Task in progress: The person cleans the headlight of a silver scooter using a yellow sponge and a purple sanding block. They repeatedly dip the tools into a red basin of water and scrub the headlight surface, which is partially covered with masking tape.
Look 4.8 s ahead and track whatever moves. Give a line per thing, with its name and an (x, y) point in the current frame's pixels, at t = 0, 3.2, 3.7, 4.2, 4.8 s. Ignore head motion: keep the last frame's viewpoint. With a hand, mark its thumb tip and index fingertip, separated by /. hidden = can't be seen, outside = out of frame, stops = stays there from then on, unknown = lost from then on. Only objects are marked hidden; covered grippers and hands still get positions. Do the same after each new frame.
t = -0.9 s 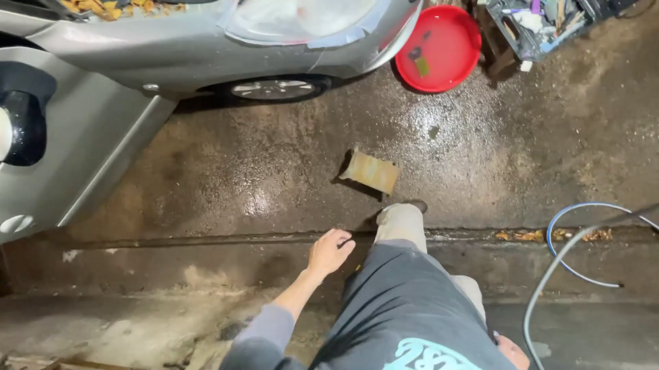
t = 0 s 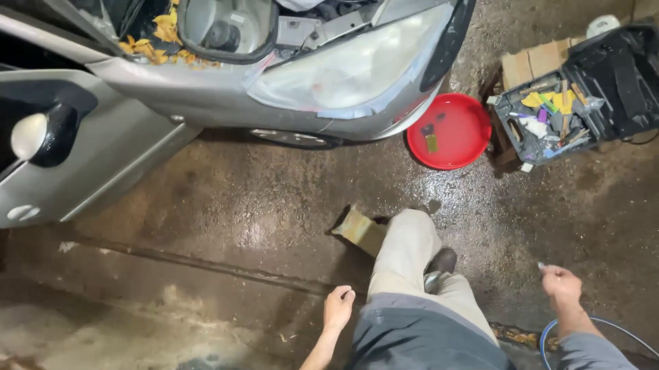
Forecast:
yellow sponge: (431, 143) (404, 35) hidden hidden (380, 64)
purple sanding block: (542, 267) hidden hidden (464, 163) (464, 150)
left hand: (354, 285)/(352, 280) (404, 34)/(405, 10) (424, 24)/(435, 6) (390, 71)/(402, 61) (387, 88)/(402, 75)

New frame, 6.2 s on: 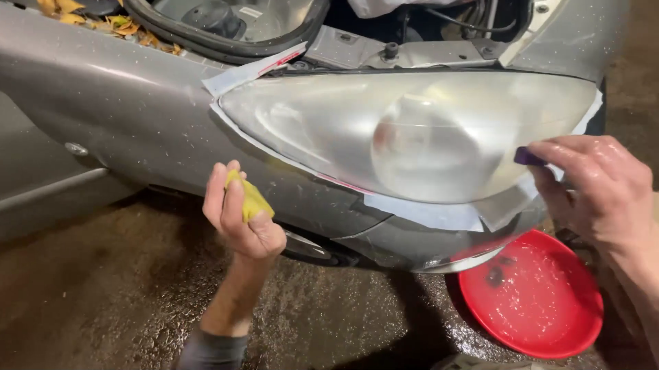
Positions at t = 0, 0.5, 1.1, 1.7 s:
yellow sponge: (248, 197) (251, 192) (261, 181) (255, 188)
purple sanding block: (530, 156) (426, 181) (463, 184) (406, 174)
left hand: (257, 214)/(238, 183) (259, 211)/(231, 187) (270, 201)/(244, 177) (269, 211)/(238, 187)
right hand: (535, 162)/(534, 148) (435, 178)/(428, 182) (475, 172)/(458, 182) (416, 170)/(407, 177)

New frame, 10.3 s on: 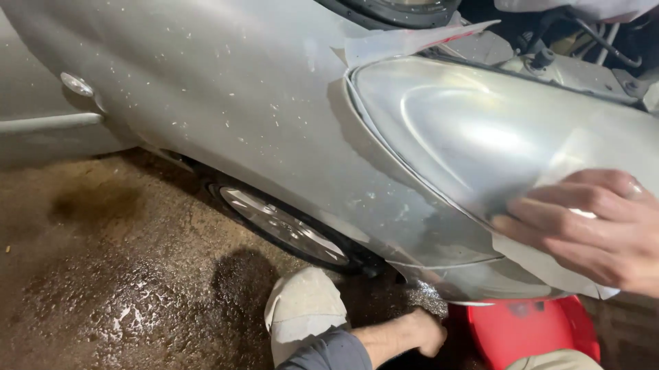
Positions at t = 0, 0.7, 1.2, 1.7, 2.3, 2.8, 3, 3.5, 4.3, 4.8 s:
yellow sponge: hidden hidden hidden hidden (416, 353) (419, 357) (423, 351) (416, 358) outside (644, 143)
purple sanding block: hidden (559, 174) (612, 174) (650, 183) (624, 247) (532, 238) (543, 245) (600, 229) outside outside
left hand: (436, 346)/(429, 344) (416, 354)/(415, 353) (430, 344)/(423, 334) (444, 359)/(424, 351) (419, 360)/(412, 346) (418, 362)/(410, 355) (421, 355)/(416, 346) (416, 360)/(405, 352) outside (628, 160)/outside
right hand: (523, 222)/(499, 204) (588, 164)/(559, 175) (645, 177)/(606, 171) (653, 194)/(652, 216) (638, 254)/(633, 254) (532, 240)/(530, 236) (563, 252)/(549, 249) (623, 235)/(615, 233) outside outside

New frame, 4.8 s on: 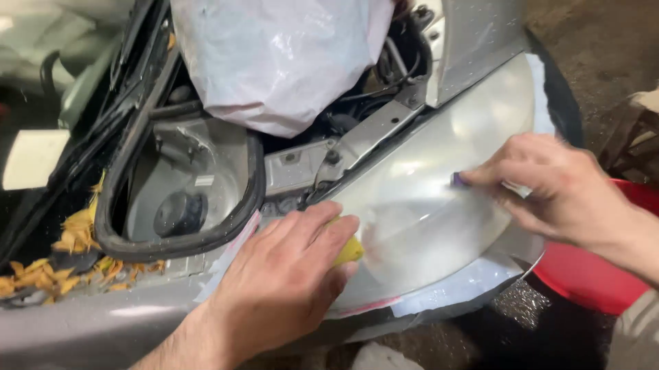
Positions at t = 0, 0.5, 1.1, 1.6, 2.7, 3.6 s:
yellow sponge: (347, 250) (190, 86) (182, 336) (431, 155) (420, 208) (357, 146)
purple sanding block: (458, 180) hidden hidden (500, 112) (513, 80) (390, 171)
left hand: (347, 266)/(352, 225) (184, 84)/(216, 72) (175, 341)/(215, 298) (438, 164)/(434, 126) (420, 208)/(431, 193) (350, 141)/(365, 148)
right hand: (490, 193)/(470, 181) (350, 232)/(348, 227) (335, 246)/(333, 231) (505, 122)/(506, 111) (521, 85)/(513, 75) (402, 185)/(392, 169)

